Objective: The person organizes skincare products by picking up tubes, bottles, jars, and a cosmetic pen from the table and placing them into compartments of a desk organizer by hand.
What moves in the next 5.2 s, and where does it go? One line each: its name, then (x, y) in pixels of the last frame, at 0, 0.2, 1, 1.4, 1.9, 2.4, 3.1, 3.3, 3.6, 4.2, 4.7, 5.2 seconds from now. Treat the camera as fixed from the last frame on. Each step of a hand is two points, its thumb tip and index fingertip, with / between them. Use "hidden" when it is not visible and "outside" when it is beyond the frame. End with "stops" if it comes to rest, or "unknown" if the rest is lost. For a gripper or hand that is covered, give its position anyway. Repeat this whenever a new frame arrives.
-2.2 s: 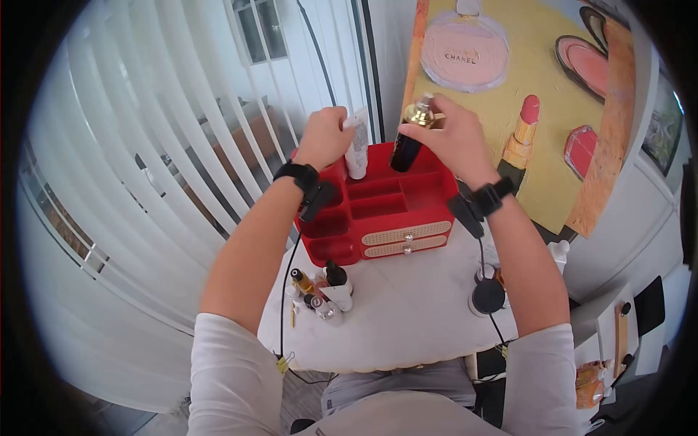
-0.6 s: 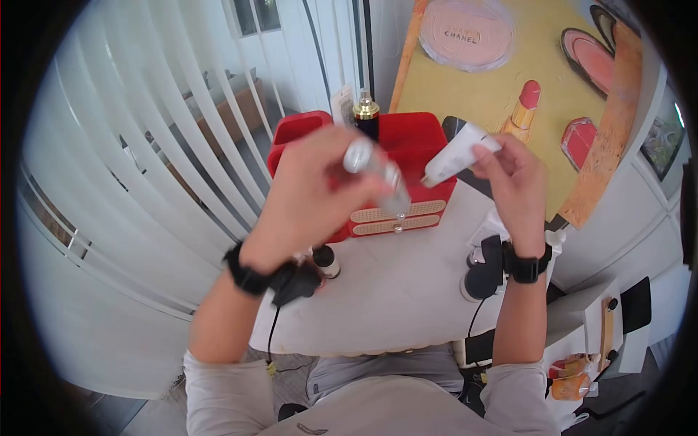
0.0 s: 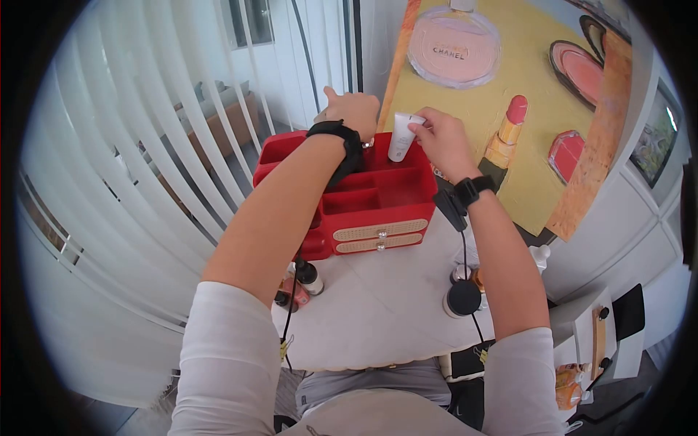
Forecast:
short white tube: (404, 136) (386, 144) (377, 143) stops
black-capped spray bottle with white label: (309, 277) (309, 277) (312, 275) (390, 213) (391, 131) stops
small white pump bottle: (262, 289) (262, 289) (262, 289) (262, 289) (262, 289) (262, 289) (292, 314) (303, 259) (330, 163) (335, 176) (331, 168) (331, 168)
small dark bottle with black cap: (285, 300) (285, 300) (285, 300) (285, 300) (285, 300) (285, 300) (305, 309) (320, 250) (348, 155) (350, 165) stops
small coral bottle: (296, 290) (296, 290) (296, 290) (296, 290) (296, 290) (296, 290) (336, 218) (349, 196) (368, 165) stops
amber oil bottle with black cap: (272, 275) (272, 275) (272, 275) (272, 275) (272, 275) (272, 275) (272, 275) (272, 275) (272, 275) (272, 275) (271, 276) (298, 238)
yellow nail polish with white cap: hidden hidden hidden hidden (289, 277) (289, 277) (289, 277) (289, 277) (289, 277) (289, 277) (309, 264) (339, 243)
pink nail polish with white cap: hidden hidden hidden (301, 272) (301, 272) (301, 272) (301, 272) (301, 272) (301, 272) (301, 272) (326, 259) (361, 240)
left hand: (363, 139)/(360, 120) (367, 128)/(365, 112) (266, 299)/(263, 285) (276, 298)/(273, 285) (248, 318)/(243, 307) (253, 309)/(241, 285) (308, 322)/(300, 306) (321, 262)/(313, 241) (345, 164)/(338, 146) (334, 175)/(340, 160) (278, 291)/(276, 274) (313, 248)/(306, 226)
right hand: (412, 126)/(414, 122) (394, 132)/(396, 128) (314, 285)/(313, 260) (405, 209)/(418, 187) (390, 129)/(393, 121) (403, 161)/(398, 138) (310, 315)/(311, 301) (328, 262)/(331, 241) (353, 158)/(353, 146) (357, 172)/(357, 148) (285, 285)/(283, 266) (347, 250)/(348, 236)

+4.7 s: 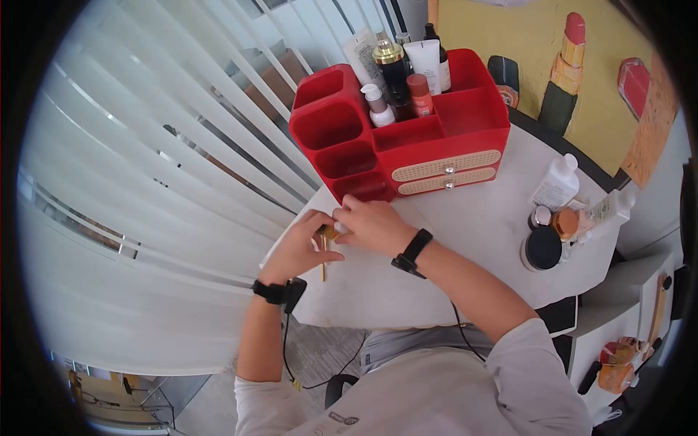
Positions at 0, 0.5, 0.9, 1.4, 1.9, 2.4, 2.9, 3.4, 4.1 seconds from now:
amber oil bottle with black cap: (327, 231) (345, 187) (376, 127) stops
yellow nail polish with white cap: (366, 214) (395, 188) (408, 130) (402, 134) stops
pink nail polish with white cap: (384, 207) (420, 183) (425, 121) (424, 129) stops
round jar with black lid: (542, 249) (542, 249) (542, 249) (542, 249) (542, 250) (504, 258) (492, 271) (428, 216) (414, 193)
lower red drawer with woven front: (447, 181) (447, 181) (447, 181) (447, 181) (447, 181) (447, 181) (446, 193) (464, 217) (453, 200)
left hand: (335, 247)/(332, 229) (362, 197)/(350, 172) (382, 139)/(375, 113) (370, 170)/(358, 137) (438, 242)/(440, 232) (424, 227)/(427, 213) (447, 220)/(457, 193) (447, 280)/(463, 255) (457, 233)/(464, 209)
right hand: (344, 239)/(340, 218) (403, 197)/(402, 179) (407, 131)/(413, 122) (447, 177)/(453, 147) (537, 268)/(549, 235) (496, 283)/(507, 236) (486, 293)/(503, 237) (420, 236)/(441, 205) (571, 238)/(575, 227)

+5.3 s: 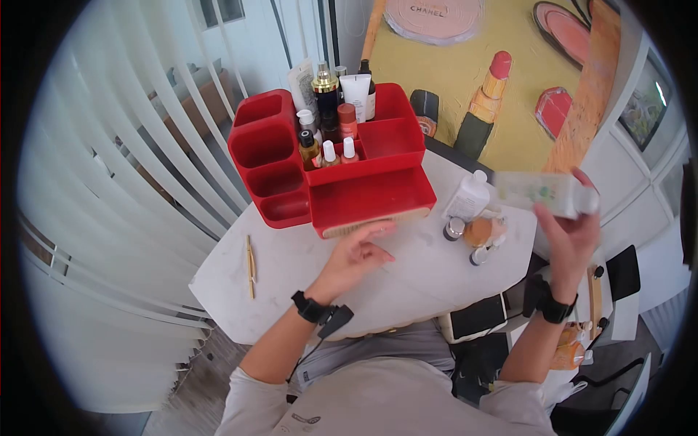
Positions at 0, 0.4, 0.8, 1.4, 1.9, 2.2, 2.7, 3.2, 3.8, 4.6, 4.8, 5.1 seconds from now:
upper red drawer with woven front: (374, 216) (356, 233) (356, 233) (369, 186) stops
pale bottle with green label: (543, 194) (364, 196) (354, 217) hidden hidden hidden hidden hidden hidden hidden hidden hidden
large white bottle: (469, 197) (469, 197) (469, 197) (469, 197) (466, 196) (461, 190) (439, 130) (366, 233) (337, 237) stops
orange jar: (479, 232) (479, 232) (479, 232) (479, 232) (479, 232) (479, 232) (479, 232) (474, 231) (451, 149) (399, 130) stops
small jar with silver lid: (454, 229) (454, 229) (454, 229) (454, 229) (454, 229) (454, 229) (454, 229) (454, 229) (454, 229) (454, 229) (454, 229) (435, 242)
left hand: (383, 259)/(391, 224) (382, 270)/(393, 237) (381, 264)/(392, 234) (369, 200)/(377, 182) (368, 224)/(376, 219) (357, 224)/(363, 222) (369, 238)/(367, 216) (357, 253)/(354, 226) (334, 257)/(334, 228) (337, 263)/(337, 234) (341, 260)/(337, 232) (344, 255)/(336, 229)
right hand: (542, 203)/(575, 174) (362, 206)/(382, 166) (377, 229)/(379, 199) (484, 209)/(490, 194) (468, 202)/(481, 181) (462, 199)/(470, 170) (444, 140)/(452, 103) (466, 239)/(459, 208) (458, 164)/(467, 129) (443, 179)/(445, 161) (456, 227)/(456, 209) (437, 251)/(440, 236)

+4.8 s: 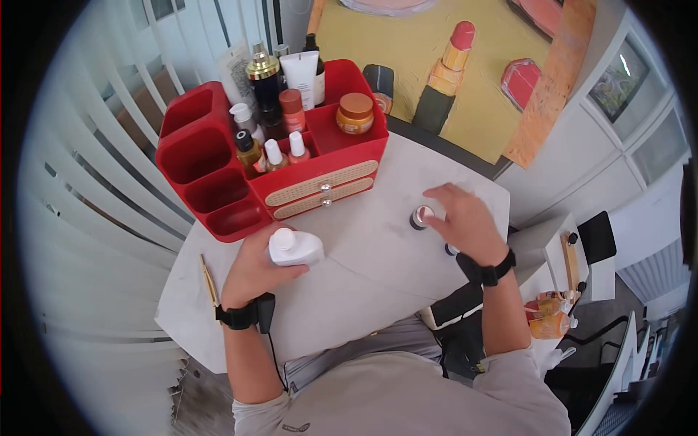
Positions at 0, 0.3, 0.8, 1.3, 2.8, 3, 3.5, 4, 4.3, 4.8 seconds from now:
small jar with silver lid: (421, 217) (406, 234) (377, 241) (377, 241) (377, 241) (377, 241) (377, 241) (377, 241) (377, 241) (336, 83)
clear rectangular bottle: (457, 198) (457, 198) (450, 142) (436, 76) (335, 68) stops
pink perfume bottle: (469, 213) (469, 213) (469, 213) (469, 213) (414, 84) (359, 68) (353, 83) stops
right hand: (429, 218)/(428, 199) (410, 246)/(412, 229) (434, 206)/(442, 170) (443, 90)/(442, 67) (420, 94)/(416, 69) (370, 75)/(360, 50) (365, 82)/(353, 75) (460, 263)/(453, 236) (395, 260)/(392, 230) (337, 93)/(335, 68)

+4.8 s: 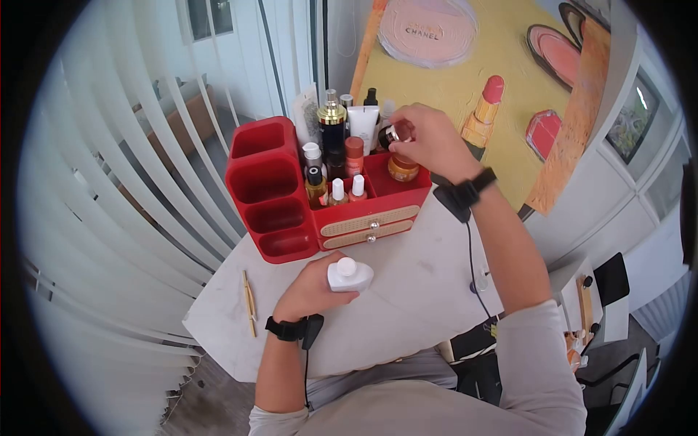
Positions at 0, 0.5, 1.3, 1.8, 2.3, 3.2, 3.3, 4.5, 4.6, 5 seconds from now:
large white bottle: (350, 275) (350, 275) (353, 274) (353, 274) (356, 274) (360, 265) (367, 248) (390, 158) stops
tiny blue jar with silver lid: (477, 286) (477, 286) (462, 289) (401, 162) (378, 169) (386, 171) (386, 171) hidden hidden hidden
clear nail polish with white cap: (495, 268) (495, 268) (495, 268) hidden hidden (469, 236) (474, 223) (420, 172) stops
left hand: (356, 298)/(353, 269) (355, 297)/(353, 269) (362, 294)/(354, 264) (361, 292)/(354, 265) (361, 293)/(354, 266) (373, 278)/(360, 246) (382, 264)/(366, 227) (378, 154)/(389, 120) (366, 157)/(381, 121) (239, 297)/(228, 307)
right hand: (393, 145)/(392, 123) (385, 147)/(388, 137) (468, 296)/(463, 281) (407, 172)/(401, 147) (387, 172)/(387, 156) (458, 250)/(461, 232) (461, 237)/(463, 217) (427, 178)/(417, 166) (433, 178)/(420, 163) (432, 219)/(431, 217)

